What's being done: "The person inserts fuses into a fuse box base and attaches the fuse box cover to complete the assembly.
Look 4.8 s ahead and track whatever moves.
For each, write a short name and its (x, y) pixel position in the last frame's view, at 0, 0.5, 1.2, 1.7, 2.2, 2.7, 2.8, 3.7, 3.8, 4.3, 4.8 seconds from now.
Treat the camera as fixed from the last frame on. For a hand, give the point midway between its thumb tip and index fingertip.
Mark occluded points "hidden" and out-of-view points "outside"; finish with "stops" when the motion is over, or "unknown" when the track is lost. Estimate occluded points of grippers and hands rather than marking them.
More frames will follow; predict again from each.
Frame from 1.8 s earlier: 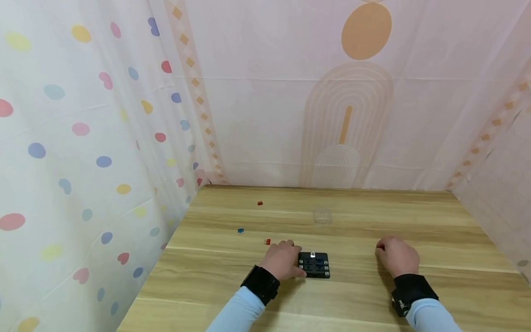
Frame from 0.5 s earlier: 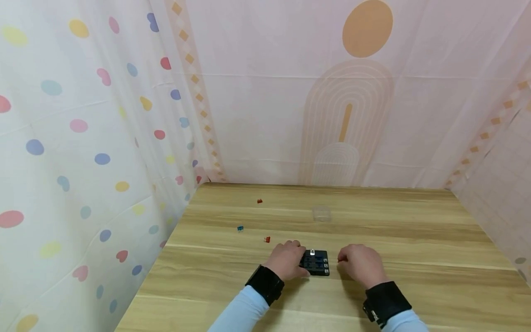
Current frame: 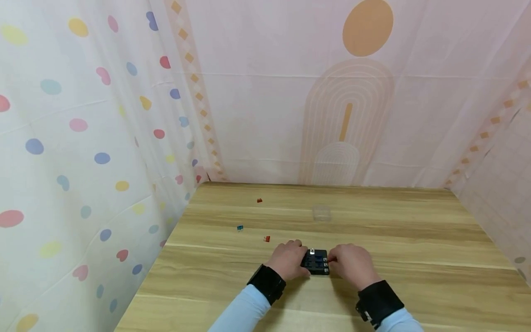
red blade fuse: (329, 261) (321, 262) (318, 265) (318, 265) hidden hidden hidden hidden hidden hidden hidden
right hand: (317, 264) (309, 264) stops

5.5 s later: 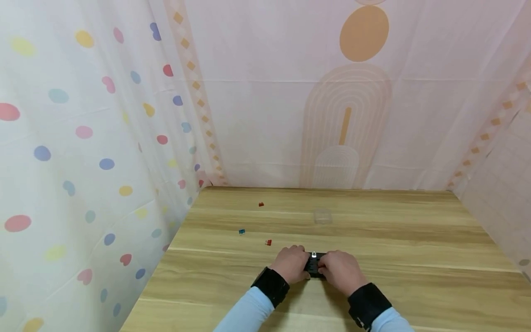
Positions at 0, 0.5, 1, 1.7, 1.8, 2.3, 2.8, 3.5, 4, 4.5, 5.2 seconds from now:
left hand: (295, 268) (294, 264) (290, 251) (273, 243) (271, 242) (261, 244) (260, 246) (258, 243) stops
right hand: (307, 269) (308, 268) (312, 262) (314, 261) stops

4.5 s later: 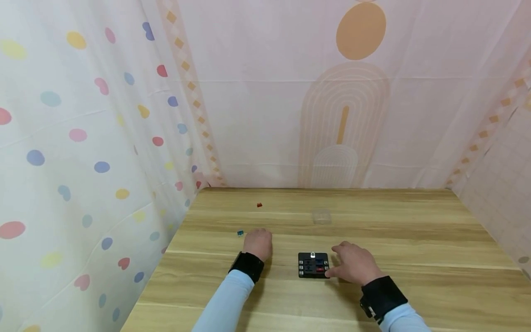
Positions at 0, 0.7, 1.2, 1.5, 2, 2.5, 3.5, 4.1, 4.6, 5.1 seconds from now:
left hand: (254, 244) (257, 243) (259, 245) (259, 245) (258, 245) (256, 246) (259, 244) (267, 241) (275, 243) (284, 245)

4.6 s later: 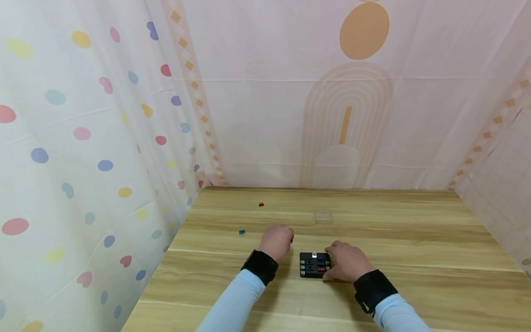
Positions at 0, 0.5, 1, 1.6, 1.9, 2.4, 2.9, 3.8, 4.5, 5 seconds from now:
red blade fuse: (292, 241) (299, 244) (305, 249) (310, 254) (310, 257) hidden hidden hidden hidden hidden
left hand: (276, 242) (285, 245) (291, 247) (295, 253) (296, 255) stops

